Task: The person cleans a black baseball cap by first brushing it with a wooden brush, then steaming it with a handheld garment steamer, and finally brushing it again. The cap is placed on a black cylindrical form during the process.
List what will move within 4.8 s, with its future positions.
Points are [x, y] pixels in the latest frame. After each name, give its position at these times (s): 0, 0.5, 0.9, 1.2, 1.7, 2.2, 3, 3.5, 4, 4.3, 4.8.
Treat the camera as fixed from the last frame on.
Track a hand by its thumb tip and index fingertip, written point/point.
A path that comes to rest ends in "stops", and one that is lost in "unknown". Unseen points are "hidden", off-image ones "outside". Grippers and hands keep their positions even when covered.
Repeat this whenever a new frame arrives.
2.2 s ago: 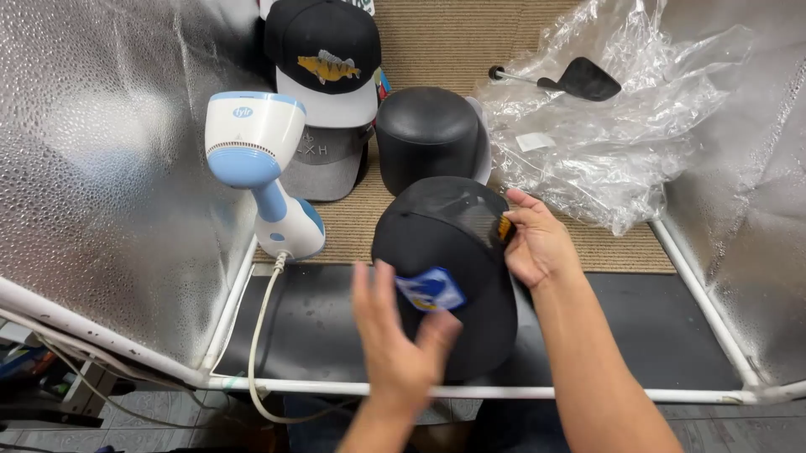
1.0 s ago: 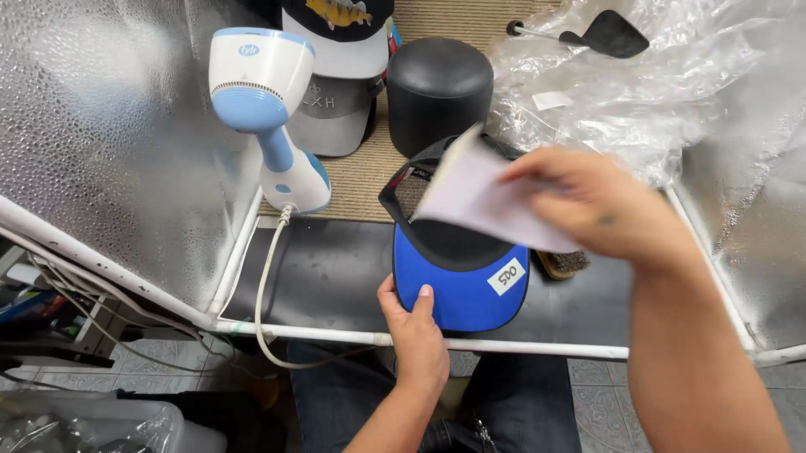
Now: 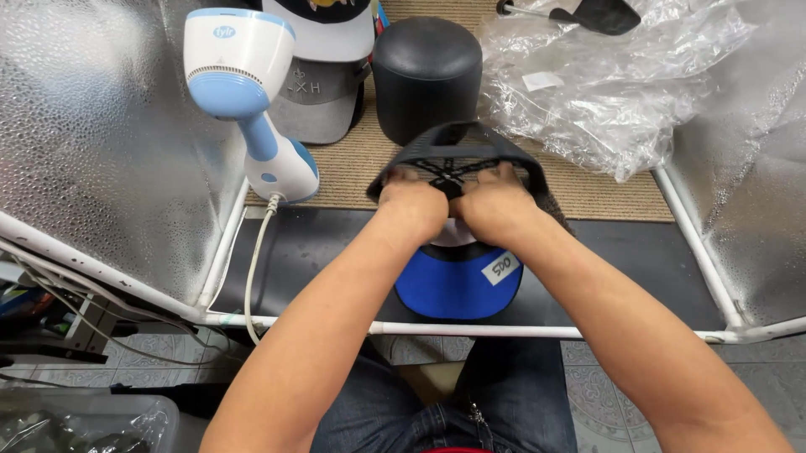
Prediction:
black mesh cap with blue patch: [461, 220] [435, 231] [436, 232] [438, 232] [433, 232] [436, 228] [442, 225] [455, 219] [461, 227] stops
white paper insert: [456, 233] [463, 213] [463, 213] [470, 213] [467, 215] [446, 220] [454, 215] [467, 218] [473, 224] stops
left hand: [428, 211]/[427, 209] [416, 230]/[413, 213] [409, 222]/[406, 206] [406, 216]/[401, 203] [416, 196]/[408, 187] [394, 196]/[397, 197] [403, 196]/[408, 205] [452, 231]/[463, 215] [467, 276]/[454, 232] [471, 278]/[461, 228] [473, 281]/[466, 239]
right hand: [470, 213]/[464, 215] [426, 281]/[443, 259] [426, 281]/[434, 260] [410, 275]/[424, 254] [407, 263]/[419, 249] [413, 265]/[413, 255] [418, 246]/[417, 244] [485, 240]/[491, 237] [486, 245]/[488, 228] [489, 251]/[490, 225] [499, 242]/[495, 235]

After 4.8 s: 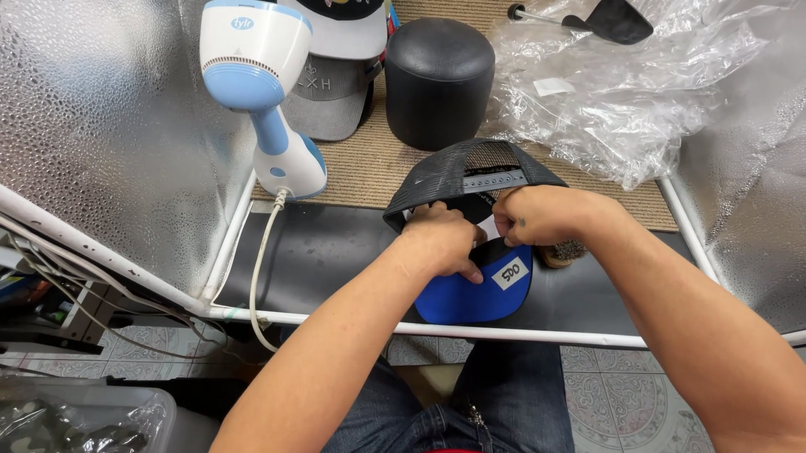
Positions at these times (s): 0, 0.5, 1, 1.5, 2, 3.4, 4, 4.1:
black mesh cap with blue patch: [472, 228] [459, 225] [464, 223] [486, 212] [482, 146] [475, 137] [477, 179] [474, 179]
white paper insert: [487, 228] [455, 233] [459, 233] [471, 234] hidden hidden hidden hidden
left hand: [481, 283]/[475, 241] [433, 287]/[412, 227] [433, 287]/[425, 229] [456, 252]/[456, 226] [418, 85]/[432, 67] [415, 50]/[418, 48] [421, 96]/[425, 87] [422, 97]/[425, 87]
right hand: [509, 245]/[505, 238] [480, 277]/[478, 219] [479, 273]/[471, 209] [452, 129]/[454, 132] [574, 46]/[552, 47] [514, 40]/[509, 58] [521, 100]/[517, 117] [521, 102]/[518, 119]

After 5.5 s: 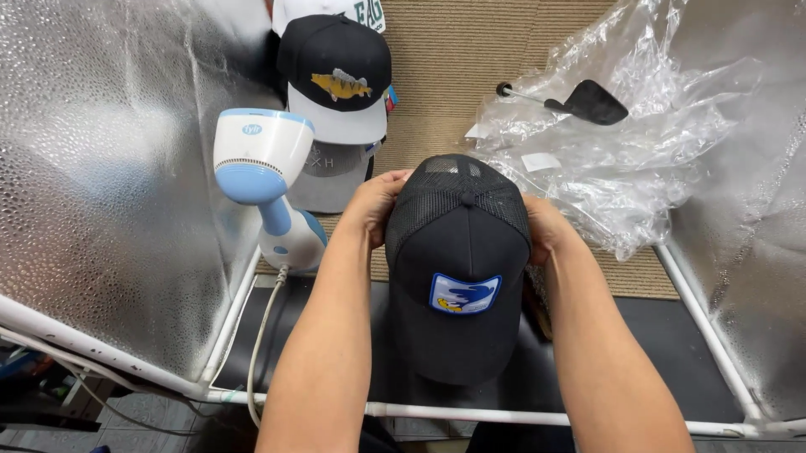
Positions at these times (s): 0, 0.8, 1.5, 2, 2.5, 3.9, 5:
black mesh cap with blue patch: [457, 267] [458, 276] [453, 286] [455, 288] [452, 284] [454, 294] [454, 299]
wooden bristle brush: [539, 308] [539, 308] [539, 308] [539, 308] [539, 308] [545, 291] [467, 221]
left hand: [417, 179]/[418, 170] [398, 214]/[405, 200] [446, 364]/[481, 350] [390, 292]/[393, 278] [408, 214]/[407, 234] [394, 321]/[379, 282] [469, 283]/[442, 255]
right hand: [498, 187]/[492, 190] [491, 195]/[486, 200] [492, 207]/[484, 213] [492, 193]/[480, 204] [484, 191]/[490, 201] [533, 317]/[568, 284] [484, 251]/[479, 220]

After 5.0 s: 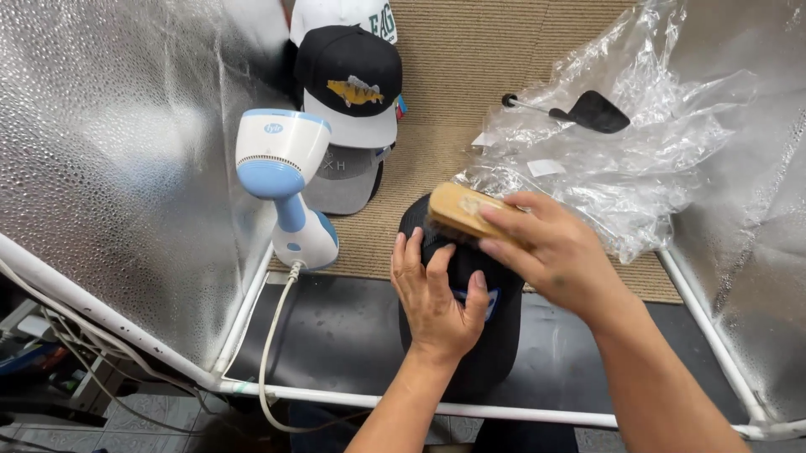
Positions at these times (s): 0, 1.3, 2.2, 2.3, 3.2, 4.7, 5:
wooden bristle brush: [474, 218] [499, 211] [470, 196] [494, 194] [481, 203] [542, 294] [551, 294]
left hand: [476, 274]/[450, 247] [438, 245]/[420, 207] stops
right hand: [491, 244]/[485, 215] [492, 241]/[495, 212] [473, 193]/[462, 178] [497, 190]/[496, 193] [487, 201]/[483, 190] [529, 315]/[557, 277] [545, 299]/[563, 279]

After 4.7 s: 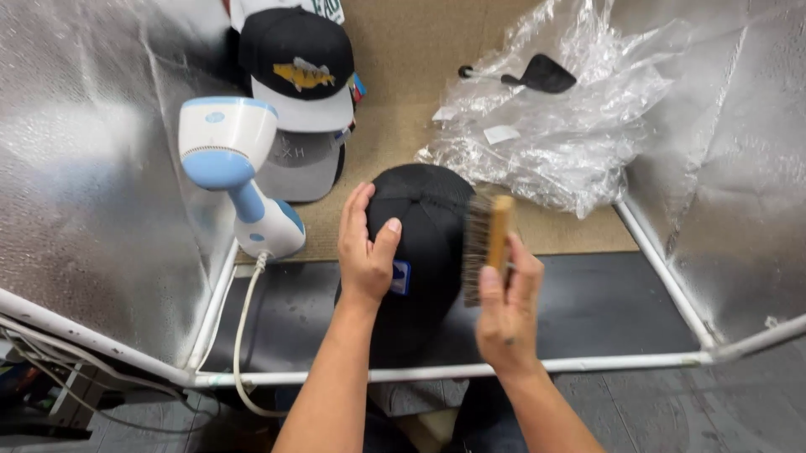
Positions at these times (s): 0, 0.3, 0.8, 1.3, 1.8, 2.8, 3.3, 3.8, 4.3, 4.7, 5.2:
black mesh cap with blue patch: [411, 258] [415, 259] [417, 257] [412, 261] [412, 259] [415, 257] [416, 259] [414, 257] [418, 257] [435, 263] [418, 269]
wooden bristle brush: [489, 249] [502, 250] [493, 233] [457, 222] [427, 178] [458, 164] [493, 242] [499, 238] [507, 208] [508, 197] [456, 183]
left hand: [395, 223]/[372, 186] [396, 221]/[373, 184] [396, 222]/[374, 185] [394, 222]/[372, 185] [397, 222]/[372, 184] [397, 220]/[373, 184] [393, 222]/[371, 186] [395, 220]/[372, 183] [385, 215]/[368, 184] [414, 258]/[363, 235] [460, 257]/[417, 200]
right hand: [490, 275]/[514, 236] [506, 260]/[524, 238] [499, 225]/[496, 219] [467, 244]/[475, 214] [437, 188]/[439, 168] [472, 157]/[466, 152] [505, 247]/[504, 227] [506, 251]/[520, 228] [513, 196]/[513, 197] [529, 191]/[522, 180] [446, 216]/[482, 185]

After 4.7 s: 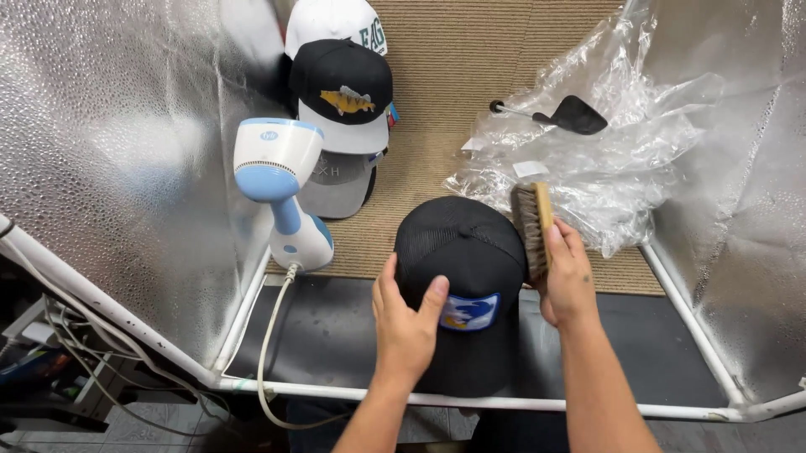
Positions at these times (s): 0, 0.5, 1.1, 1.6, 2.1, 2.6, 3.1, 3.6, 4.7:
wooden bristle brush: [534, 232] [488, 215] [446, 202] [426, 198] [423, 210] [385, 276] [382, 275] [404, 217] [384, 214]
left hand: [440, 283]/[392, 256] [490, 285]/[452, 228] [445, 212]/[436, 195] [422, 197]/[455, 200] [435, 221]/[422, 212] [378, 275]/[376, 277] [374, 276]/[362, 260] [416, 232]/[401, 219] [389, 219]/[376, 215]
right hand: [555, 228]/[548, 216] [476, 245]/[514, 219] [462, 299]/[476, 257] [451, 295]/[474, 259] stops

